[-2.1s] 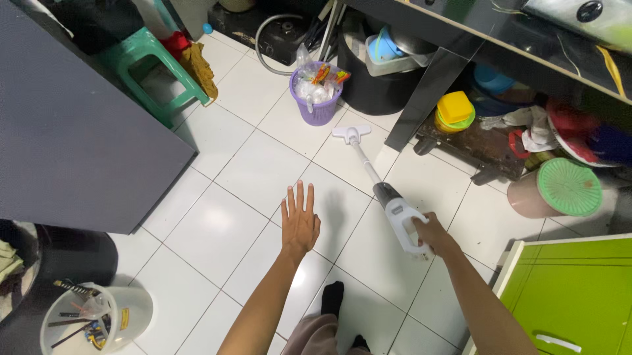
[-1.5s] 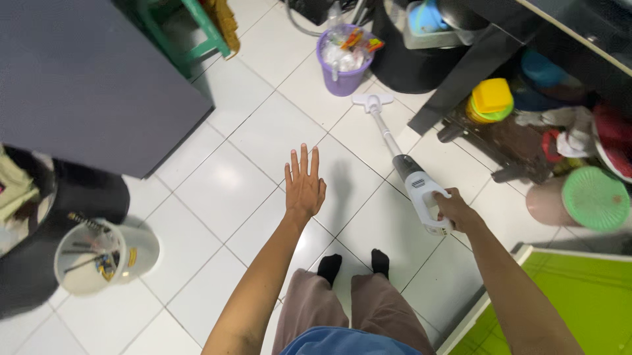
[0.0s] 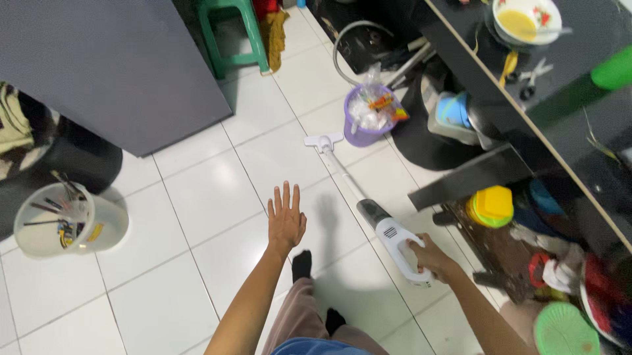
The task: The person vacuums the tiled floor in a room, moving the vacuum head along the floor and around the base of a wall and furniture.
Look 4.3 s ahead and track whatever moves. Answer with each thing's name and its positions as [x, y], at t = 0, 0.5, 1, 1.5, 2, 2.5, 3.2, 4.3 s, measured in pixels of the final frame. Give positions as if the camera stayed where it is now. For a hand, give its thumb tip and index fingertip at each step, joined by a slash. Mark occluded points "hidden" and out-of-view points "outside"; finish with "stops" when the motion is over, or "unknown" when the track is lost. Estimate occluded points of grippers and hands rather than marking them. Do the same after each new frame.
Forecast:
white stick vacuum cleaner: [371, 211] [349, 188] [328, 181] [304, 157] [344, 186] [341, 211] [350, 214] [289, 232]
left hand: [302, 215]/[294, 186] [294, 217]/[278, 192] [285, 237]/[261, 221] [285, 247]/[259, 234] [297, 243]/[272, 227] [318, 273]/[289, 258] [327, 275]/[296, 265] [293, 299]/[259, 298]
right hand: [408, 242]/[412, 240] [380, 203]/[385, 202] [358, 184]/[363, 184] [332, 162]/[338, 159] [383, 190]/[385, 186] [382, 211]/[382, 201] [391, 205]/[391, 200] [323, 212]/[323, 206]

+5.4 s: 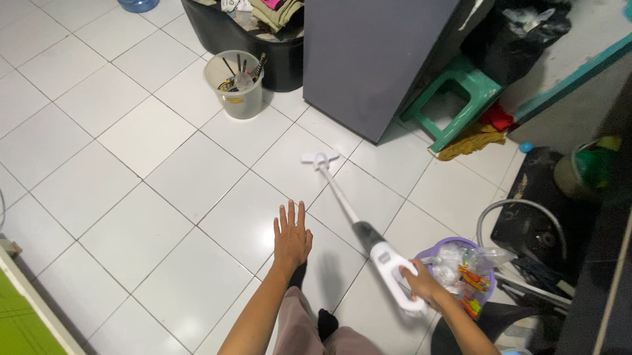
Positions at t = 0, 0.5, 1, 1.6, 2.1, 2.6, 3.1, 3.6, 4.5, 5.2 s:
white stick vacuum cleaner: [366, 235] [364, 234] [357, 211] [338, 206] [327, 179] [332, 199] [292, 174] [228, 168] [181, 133] [153, 103]
left hand: [308, 232]/[299, 203] [314, 223]/[307, 194] [345, 294]/[337, 278] [291, 339]/[287, 349] [285, 199]/[258, 165] [265, 204]/[238, 179] [234, 187]/[204, 164] [148, 188]/[116, 164] [68, 140]/[35, 115] [33, 103]/[3, 81]
right hand: [401, 268]/[407, 263] [397, 268]/[403, 263] [386, 243]/[394, 240] [370, 234]/[379, 230] [357, 202]/[366, 199] [374, 211]/[379, 208] [330, 180]/[336, 177] [259, 177]/[269, 175] [202, 142]/[217, 143] [170, 112]/[188, 112]

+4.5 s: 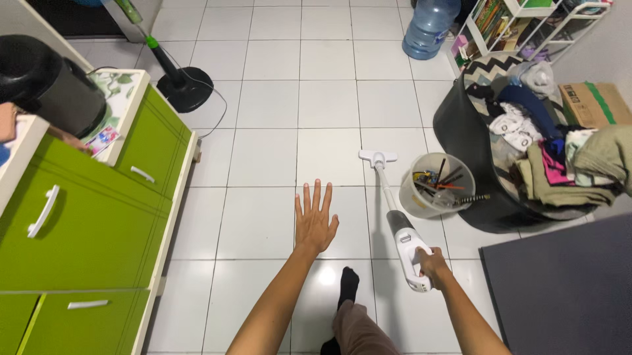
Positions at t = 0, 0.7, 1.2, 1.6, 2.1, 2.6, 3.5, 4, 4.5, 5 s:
white stick vacuum cleaner: [398, 221] [385, 168] [365, 146] [363, 130] [389, 104] [426, 81] [417, 78] [404, 45] [400, 15] outside
left hand: [335, 217]/[328, 184] [317, 149]/[311, 122] [292, 113]/[288, 87] [300, 96]/[298, 71] [320, 80]/[317, 57] [353, 69]/[347, 49] [370, 45]/[367, 25] [356, 16]/outside outside outside
right hand: [418, 250]/[426, 253] [399, 192]/[411, 195] [372, 171]/[384, 177] [368, 155]/[377, 164] [397, 122]/[394, 132] [435, 100]/[441, 111] [440, 94]/[442, 102] [421, 54]/[424, 65] [411, 24]/[414, 35] outside/[432, 1]

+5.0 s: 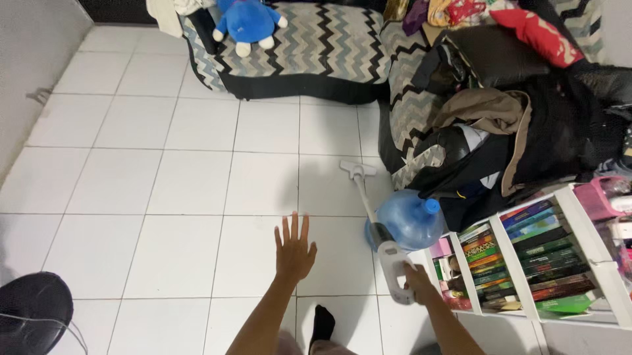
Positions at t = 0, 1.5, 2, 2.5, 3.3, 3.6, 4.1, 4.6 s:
white stick vacuum cleaner: [380, 234] [394, 117] [402, 140] [373, 103] [342, 111] [322, 89] [293, 59] [259, 47]
left hand: [314, 244]/[304, 215] [324, 131]/[311, 111] [366, 131]/[352, 110] [343, 125]/[328, 108] [304, 105]/[287, 91] [296, 93]/[276, 81] [285, 64]/[264, 57] [266, 61]/[244, 56]
right hand: [402, 261]/[404, 266] [419, 129]/[421, 133] [440, 147]/[441, 154] [403, 108]/[406, 112] [379, 106]/[383, 113] [355, 82]/[357, 85] [321, 49]/[323, 51] [286, 39]/[290, 43]

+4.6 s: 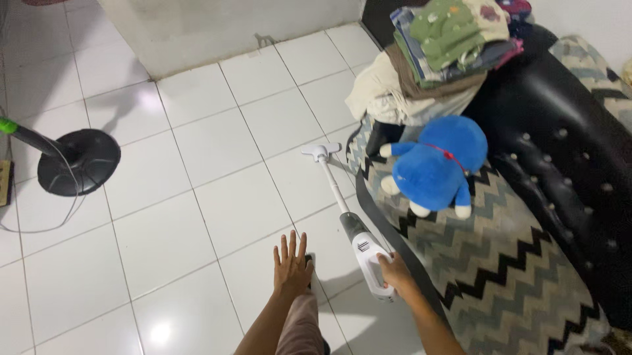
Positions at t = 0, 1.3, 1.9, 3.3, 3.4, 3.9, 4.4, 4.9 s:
white stick vacuum cleaner: [353, 224] [330, 100] [338, 47] [318, 3] outside outside outside outside
left hand: [311, 264]/[302, 234] [275, 122]/[261, 102] [289, 61]/[277, 45] outside outside outside outside outside
right hand: [379, 256]/[385, 257] [347, 115]/[355, 124] [361, 55]/[368, 63] outside outside outside outside outside

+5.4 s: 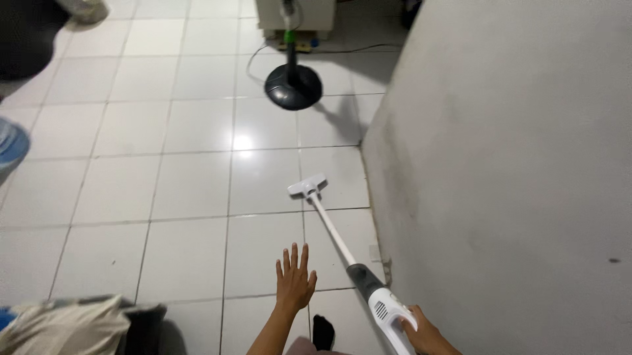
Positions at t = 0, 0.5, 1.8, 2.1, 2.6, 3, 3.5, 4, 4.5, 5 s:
white stick vacuum cleaner: [363, 279] [351, 232] [342, 160] [347, 127] [347, 123] [329, 99] [299, 78] [284, 50] [263, 22] [269, 23]
left hand: [313, 273]/[303, 245] [295, 255]/[283, 230] [261, 165]/[250, 144] [270, 154]/[256, 135] [292, 129]/[276, 113] [283, 111]/[267, 96] [242, 85]/[225, 70] [223, 54]/[203, 41] [230, 47]/[209, 42] [228, 31]/[209, 26]
right hand: [399, 316]/[403, 308] [383, 261]/[392, 261] [367, 181]/[376, 189] [374, 140]/[382, 149] [382, 131]/[388, 138] [360, 103]/[367, 108] [327, 80]/[334, 85] [308, 50]/[317, 55] [286, 19]/[294, 22] [291, 20]/[299, 23]

